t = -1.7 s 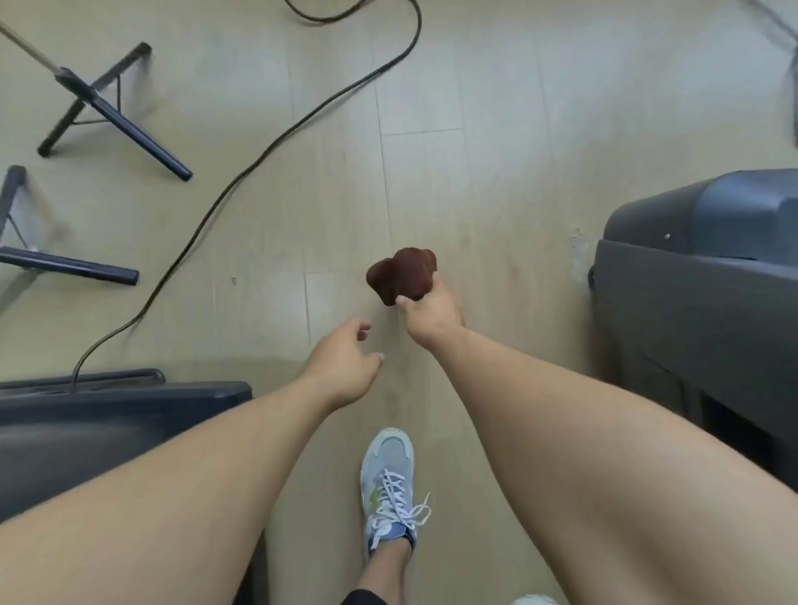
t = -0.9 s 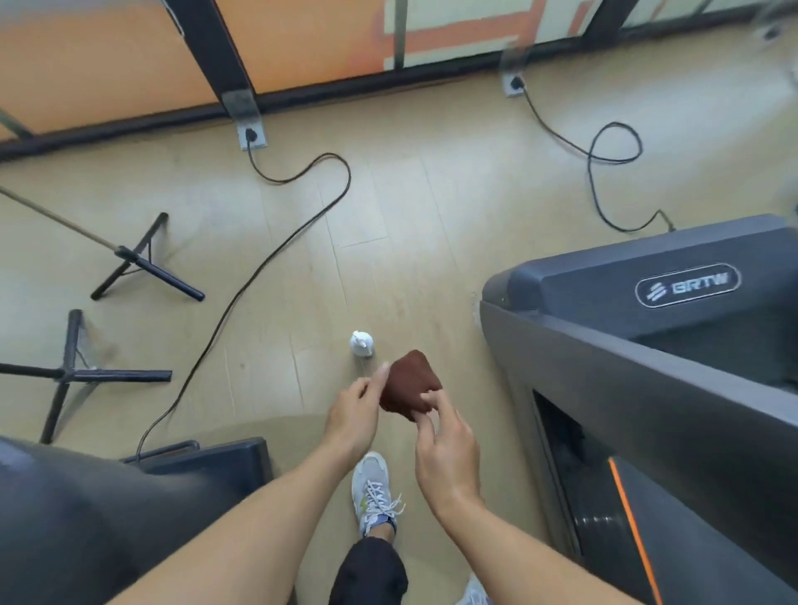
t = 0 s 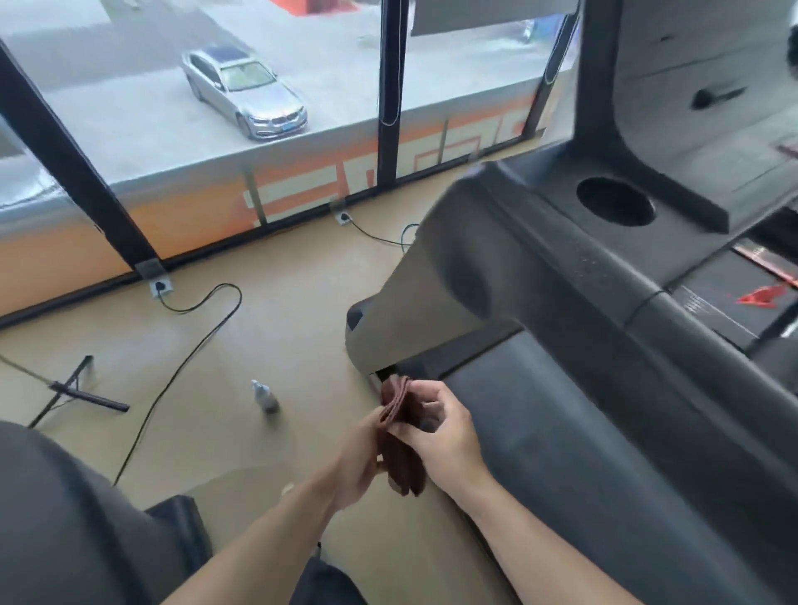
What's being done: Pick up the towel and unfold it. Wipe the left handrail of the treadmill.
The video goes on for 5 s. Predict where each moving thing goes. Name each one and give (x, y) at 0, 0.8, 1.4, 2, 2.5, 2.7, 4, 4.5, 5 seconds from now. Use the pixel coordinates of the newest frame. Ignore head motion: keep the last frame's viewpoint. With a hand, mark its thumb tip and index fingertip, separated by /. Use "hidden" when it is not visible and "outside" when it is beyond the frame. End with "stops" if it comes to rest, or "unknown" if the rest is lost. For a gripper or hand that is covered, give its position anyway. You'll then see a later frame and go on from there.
brown towel: (400, 439) (446, 450) (435, 490) (498, 396) (562, 314) (586, 270) (580, 286) (587, 289) (768, 500)
left hand: (395, 415)/(417, 422) (431, 387)/(452, 400) (492, 436)/(468, 448) (406, 285)/(423, 290) (478, 328)/(478, 334) (450, 284)/(451, 299) (578, 102)/(570, 135) (649, 126)/(631, 186) outside/(786, 340)
right hand: (390, 427)/(403, 391) (477, 436)/(489, 424) (449, 508)/(442, 452) (594, 499)/(607, 505) (579, 267)/(649, 202) (518, 281)/(595, 202) (561, 295)/(618, 248) (532, 297)/(587, 204) (753, 510)/outside

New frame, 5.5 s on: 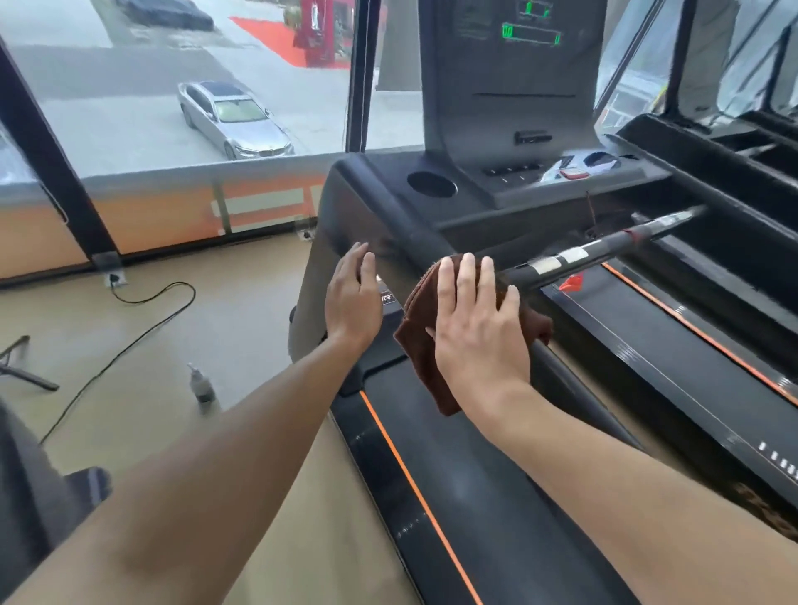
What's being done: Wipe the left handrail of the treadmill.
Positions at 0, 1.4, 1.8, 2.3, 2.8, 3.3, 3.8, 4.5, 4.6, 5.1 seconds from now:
brown towel: (449, 327) (448, 330) (611, 509) (468, 348) (388, 237) (458, 336) (668, 591) outside (714, 603) outside
left hand: (367, 256)/(367, 243) (411, 298)/(426, 291) (621, 509)/(577, 438) (444, 319)/(464, 301) (382, 297)/(368, 282) (452, 359)/(453, 357) (658, 592)/(609, 556) outside/(613, 575) outside/(596, 584) outside/(537, 595)
right hand: (435, 314)/(457, 256) (440, 332)/(448, 232) (576, 492)/(602, 371) (454, 327)/(450, 260) (375, 235)/(354, 191) (453, 346)/(432, 274) (714, 530)/(683, 460) outside/(791, 567) (781, 572)/(792, 581) (790, 548)/outside

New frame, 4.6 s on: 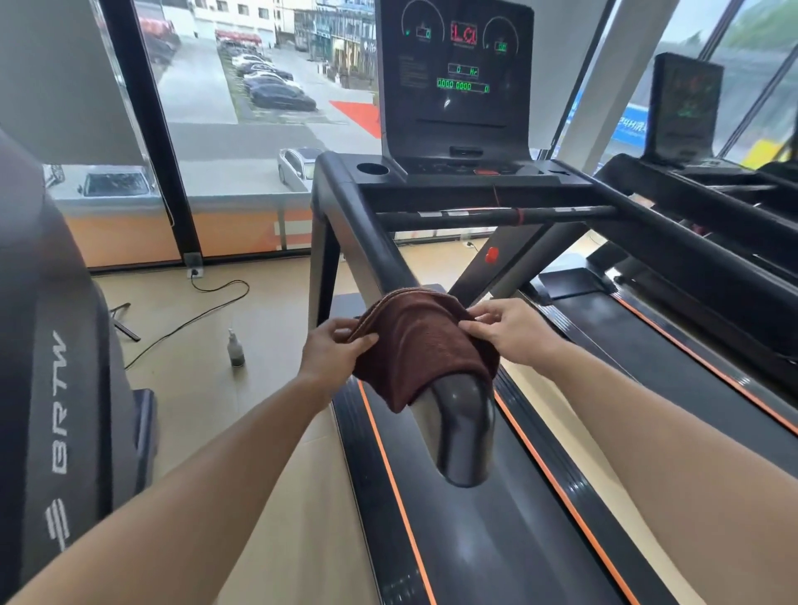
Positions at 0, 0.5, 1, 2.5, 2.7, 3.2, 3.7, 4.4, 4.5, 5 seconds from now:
brown towel: (421, 339) (411, 340) (431, 352) (451, 420) (446, 403) (394, 299) (382, 282) (438, 368) (456, 380) (453, 374)
left hand: (376, 337)/(363, 327) (334, 329)/(322, 313) (386, 355)/(396, 315) (432, 341)/(413, 313) (412, 308)/(384, 289) (360, 245)/(374, 252) (351, 237)/(351, 228) (408, 317)/(386, 307) (426, 348)/(402, 335) (418, 329)/(394, 315)
right hand: (459, 325)/(460, 326) (463, 311)/(475, 320) (480, 366)/(494, 355) (441, 342)/(441, 330) (425, 311)/(436, 292) (361, 234)/(357, 233) (351, 224)/(345, 211) (408, 311)/(397, 282) (427, 338)/(411, 304) (423, 321)/(412, 291)

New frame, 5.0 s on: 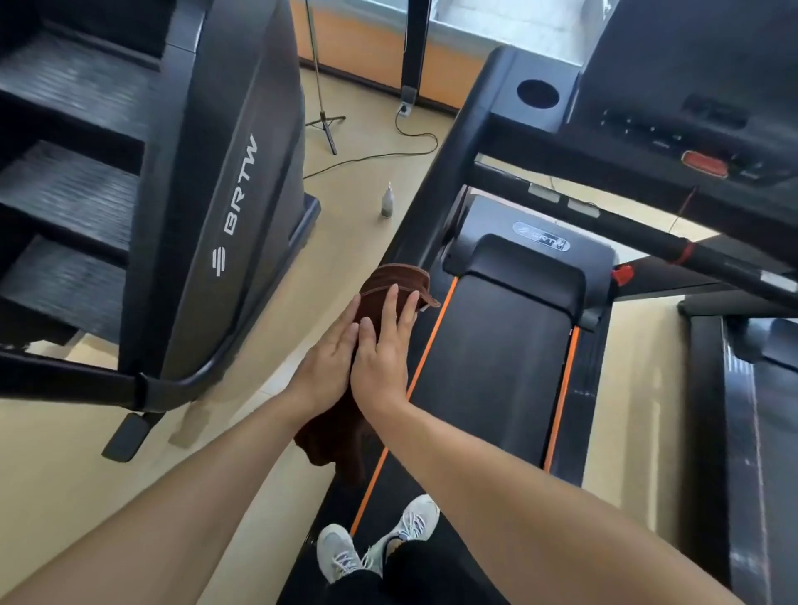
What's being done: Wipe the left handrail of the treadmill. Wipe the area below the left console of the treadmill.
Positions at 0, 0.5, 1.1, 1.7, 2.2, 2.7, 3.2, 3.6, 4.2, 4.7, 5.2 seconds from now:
brown towel: (355, 374) (433, 228) (490, 124) (510, 109) (507, 107) (511, 112) (516, 107) (531, 110) (524, 110) (540, 86) (527, 75)
left hand: (355, 320)/(360, 292) (431, 166)/(421, 158) (494, 82)/(479, 60) (528, 93)/(524, 73) (492, 72)/(468, 70) (500, 89)/(477, 67) (526, 72)/(526, 52) (562, 64)/(561, 50) (512, 87)/(504, 72) (487, 86)/(469, 68) (489, 84)/(468, 71)
right hand: (366, 317)/(390, 282) (437, 163)/(426, 145) (495, 71)/(490, 52) (533, 107)/(526, 90) (531, 102)/(534, 123) (532, 110)/(537, 132) (532, 111)/(536, 114) (568, 98)/(575, 63) (555, 119)/(529, 92) (511, 91)/(525, 73) (509, 105)/(524, 94)

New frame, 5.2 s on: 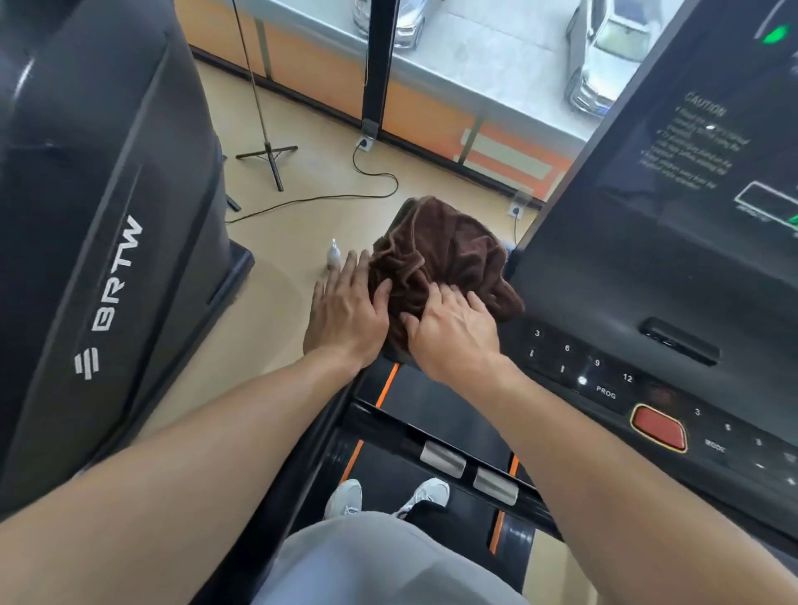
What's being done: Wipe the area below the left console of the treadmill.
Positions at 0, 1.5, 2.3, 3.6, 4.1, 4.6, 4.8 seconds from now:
brown towel: (439, 264) (391, 434) (466, 477) (430, 471) (406, 476) (420, 466) (397, 470)
left hand: (382, 279)/(360, 246) (360, 319)/(348, 296) (431, 416)/(440, 394) (351, 367)/(321, 329) (333, 357)/(317, 336) (334, 357)/(316, 325) (331, 357)/(318, 323)
right hand: (409, 310)/(438, 280) (371, 484)/(371, 413) (492, 517)/(515, 477) (457, 524)/(459, 446) (352, 406)/(366, 429) (399, 478)/(421, 436) (353, 454)/(377, 408)

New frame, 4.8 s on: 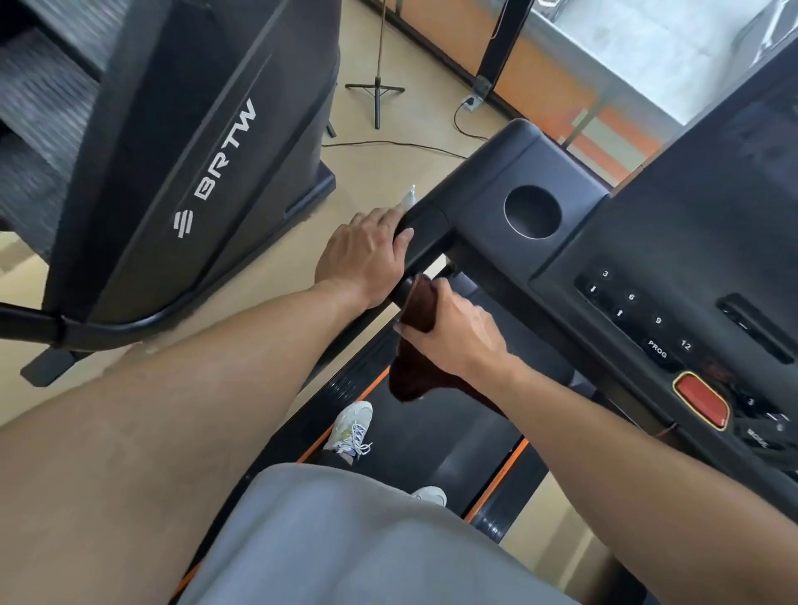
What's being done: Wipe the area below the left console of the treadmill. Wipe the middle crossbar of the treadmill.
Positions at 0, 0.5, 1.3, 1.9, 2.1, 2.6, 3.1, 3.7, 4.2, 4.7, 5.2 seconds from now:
brown towel: (430, 352) (474, 374) (480, 369) (485, 385) (427, 322) (469, 370) (542, 435) (604, 467) outside outside outside
left hand: (406, 228)/(401, 199) (434, 265)/(448, 230) (450, 298)/(453, 271) (462, 258)/(457, 235) (445, 211)/(441, 192) (510, 285)/(513, 276) (566, 392)/(516, 366) (615, 424)/(602, 430) outside outside/(705, 596) (740, 561)/(741, 570)
right hand: (397, 322)/(428, 296) (465, 396)/(485, 369) (486, 388)/(499, 367) (473, 373)/(484, 358) (411, 319)/(433, 306) (467, 386)/(482, 360) (564, 440)/(601, 420) (623, 492)/(617, 481) outside outside outside

